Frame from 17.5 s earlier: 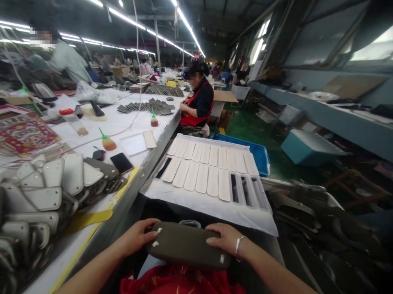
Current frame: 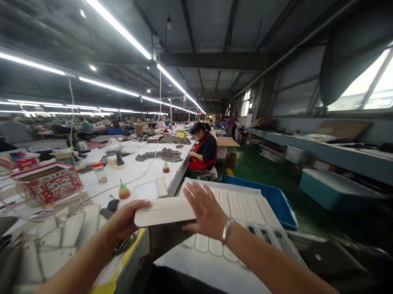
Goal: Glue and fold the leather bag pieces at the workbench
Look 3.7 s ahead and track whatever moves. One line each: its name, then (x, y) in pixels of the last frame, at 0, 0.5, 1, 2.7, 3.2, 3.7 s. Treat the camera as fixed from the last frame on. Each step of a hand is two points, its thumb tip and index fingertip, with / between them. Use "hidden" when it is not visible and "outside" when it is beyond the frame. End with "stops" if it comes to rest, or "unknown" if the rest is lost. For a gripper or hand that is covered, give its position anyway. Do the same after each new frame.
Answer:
cream oblong stiffener board: (169, 212) (207, 270) outside hidden hidden outside
olive leather panel with metal fittings: (165, 238) outside outside hidden hidden hidden
left hand: (149, 201)/(152, 201) outside outside unknown
right hand: (184, 224)/(186, 190) outside/(216, 265) outside/(227, 285) unknown

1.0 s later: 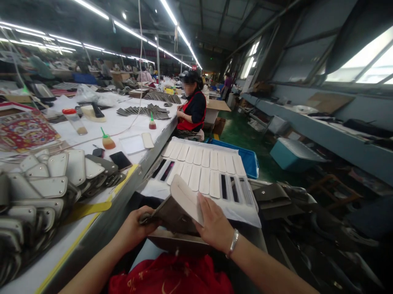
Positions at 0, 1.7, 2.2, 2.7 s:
olive leather bag body: (179, 244) hidden hidden (176, 226)
cream oblong stiffener board: (187, 198) hidden hidden (181, 225)

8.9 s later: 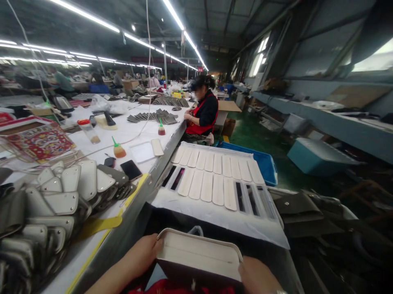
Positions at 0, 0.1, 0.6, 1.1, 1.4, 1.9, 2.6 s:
left hand: (164, 237)/(161, 251) (164, 237)/(162, 251) (163, 238)/(157, 253) (165, 238)/(161, 253) (166, 242)/(158, 255) (167, 239)/(159, 255) (160, 230)/(156, 254)

